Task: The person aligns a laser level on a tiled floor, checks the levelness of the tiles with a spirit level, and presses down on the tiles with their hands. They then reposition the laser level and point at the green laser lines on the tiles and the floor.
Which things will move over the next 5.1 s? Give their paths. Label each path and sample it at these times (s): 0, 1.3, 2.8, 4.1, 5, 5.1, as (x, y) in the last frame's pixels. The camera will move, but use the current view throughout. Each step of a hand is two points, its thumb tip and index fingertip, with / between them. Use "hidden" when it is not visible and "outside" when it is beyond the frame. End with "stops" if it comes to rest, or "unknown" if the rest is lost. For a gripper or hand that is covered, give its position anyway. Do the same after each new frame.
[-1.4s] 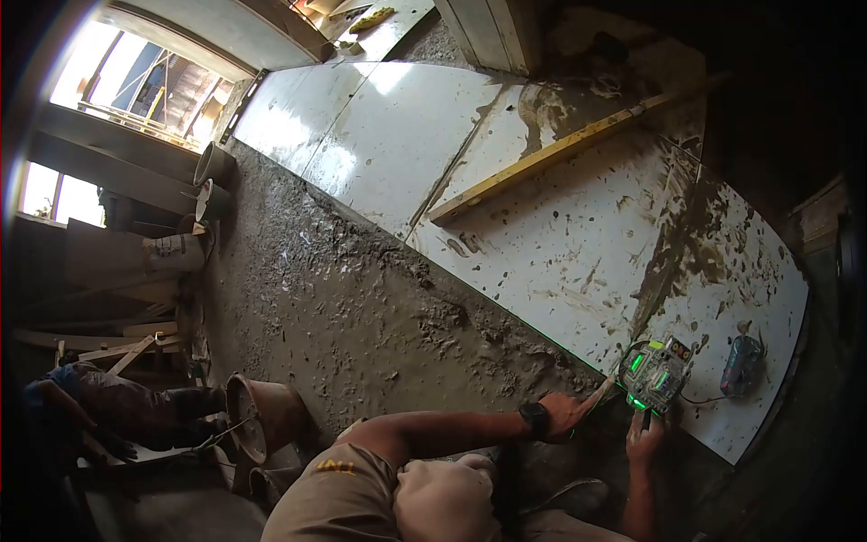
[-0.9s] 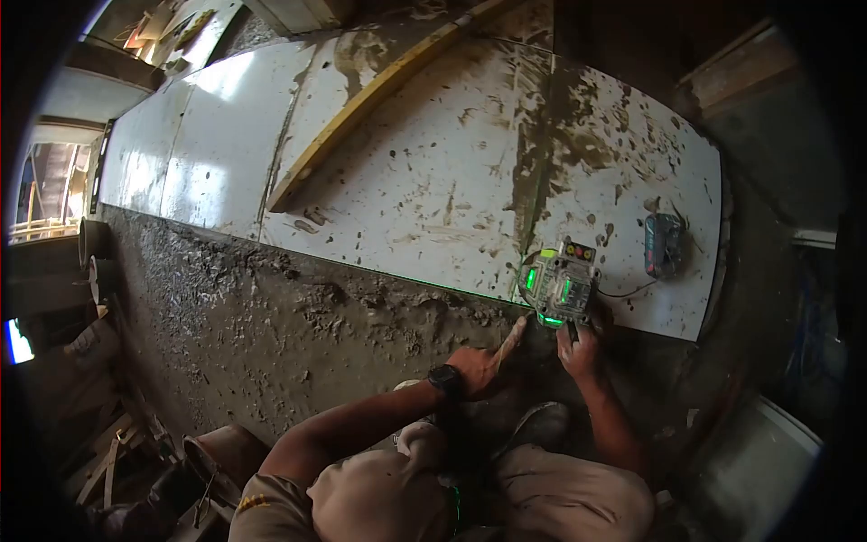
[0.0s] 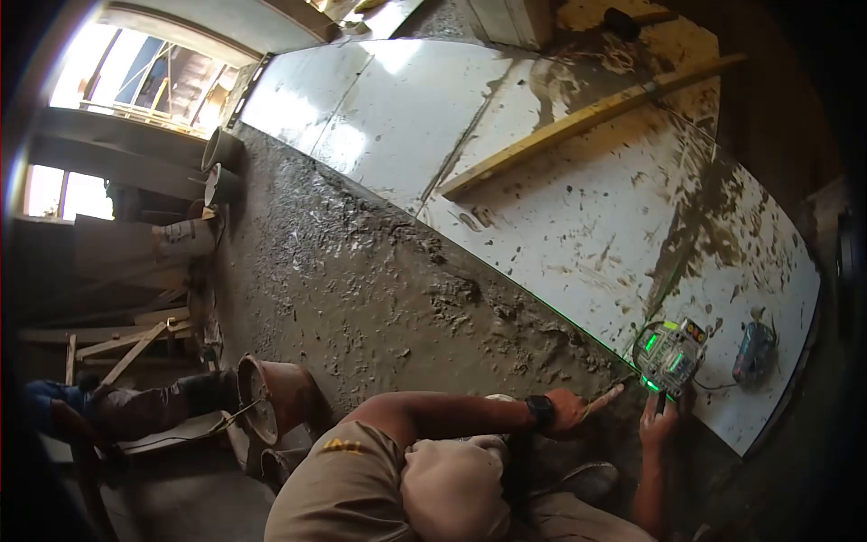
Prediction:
left hand: (581, 429)/(611, 389) (569, 426)/(596, 396) (571, 432)/(605, 387) (570, 431)/(602, 390) (578, 410)/(603, 373) (575, 411)/(598, 376)
right hand: (651, 396)/(658, 387) (649, 398)/(655, 390) (652, 394)/(675, 372) (761, 466)/(746, 455) (788, 370)/(803, 364) (779, 370)/(795, 366)

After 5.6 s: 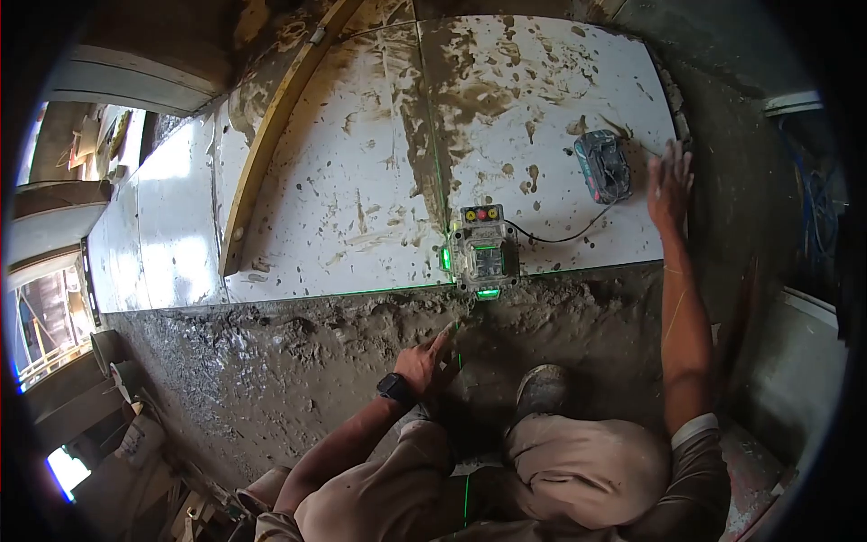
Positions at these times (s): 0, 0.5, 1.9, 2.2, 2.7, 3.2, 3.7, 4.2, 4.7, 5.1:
left hand: (454, 363)/(453, 324) (454, 364)/(452, 326) (453, 363)/(453, 330) (456, 364)/(457, 333) (448, 358)/(447, 325) (361, 204)/(321, 166) (360, 212)/(331, 175) (432, 364)/(421, 327) (447, 392)/(447, 363) (452, 394)/(451, 362)
right hand: (653, 167)/(672, 146) (666, 149)/(688, 127) (653, 165)/(672, 142) (643, 178)/(660, 151) (645, 182)/(657, 154) (645, 186)/(657, 155) (637, 185)/(660, 157) (702, 210)/(692, 204) (719, 234)/(693, 244) (698, 116)/(715, 93)

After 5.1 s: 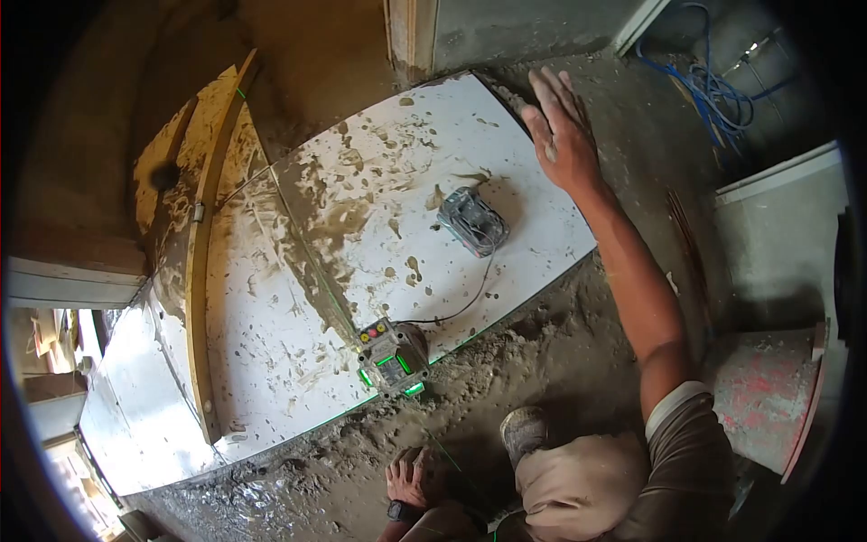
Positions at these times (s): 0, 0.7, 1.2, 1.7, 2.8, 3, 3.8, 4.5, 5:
left hand: (441, 472)/(426, 447) (439, 472)/(425, 444) (438, 470)/(425, 444) (437, 470)/(426, 443) (302, 372)/(256, 352) (298, 382)/(248, 362) (272, 380)/(230, 366) (434, 448)/(403, 412) (435, 430)/(382, 394)
right hand: (525, 126)/(533, 91) (510, 161)/(527, 120) (525, 220)/(538, 185) (519, 223)/(529, 187) (521, 226)/(524, 191) (521, 228)/(524, 193) (522, 227)/(524, 190) (451, 379)/(447, 360) (439, 371)/(435, 358)

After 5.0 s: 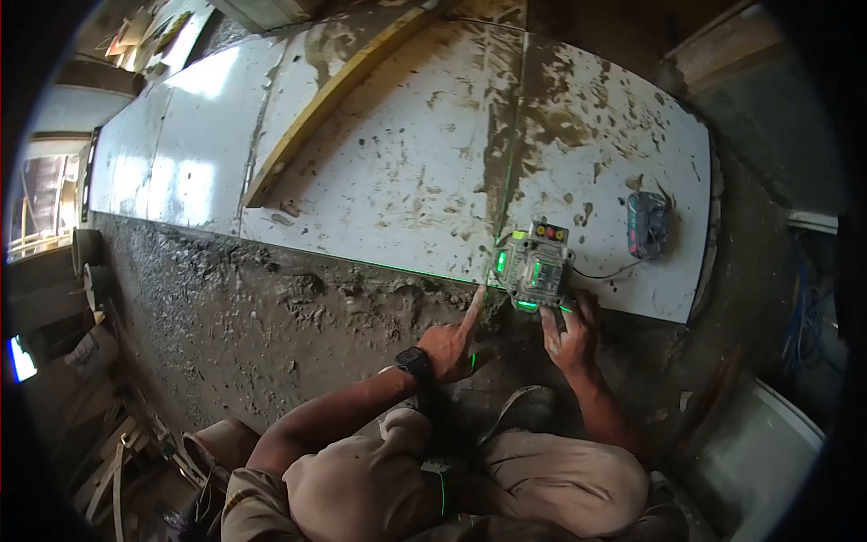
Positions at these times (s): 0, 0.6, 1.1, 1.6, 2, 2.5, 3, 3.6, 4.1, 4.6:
left hand: (490, 354)/(475, 287) (497, 346)/(484, 292) (493, 346)/(484, 295) (483, 345)/(482, 304) (480, 342)/(482, 306) (475, 344)/(482, 303) (476, 343)/(481, 307) (477, 345)/(484, 304) (488, 345)/(482, 308) (490, 356)/(491, 302)

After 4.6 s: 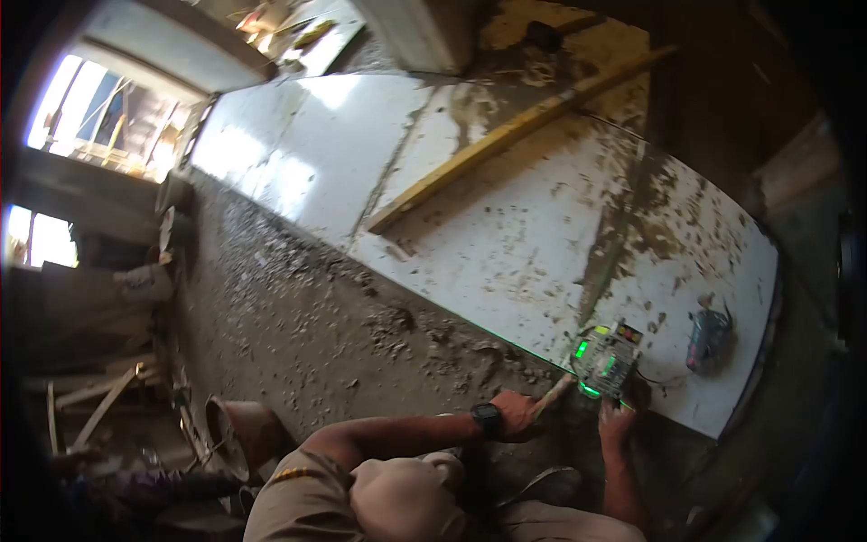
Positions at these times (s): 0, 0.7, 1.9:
left hand: (541, 429)/(558, 381) (530, 446)/(549, 413) (504, 454)/(508, 442)

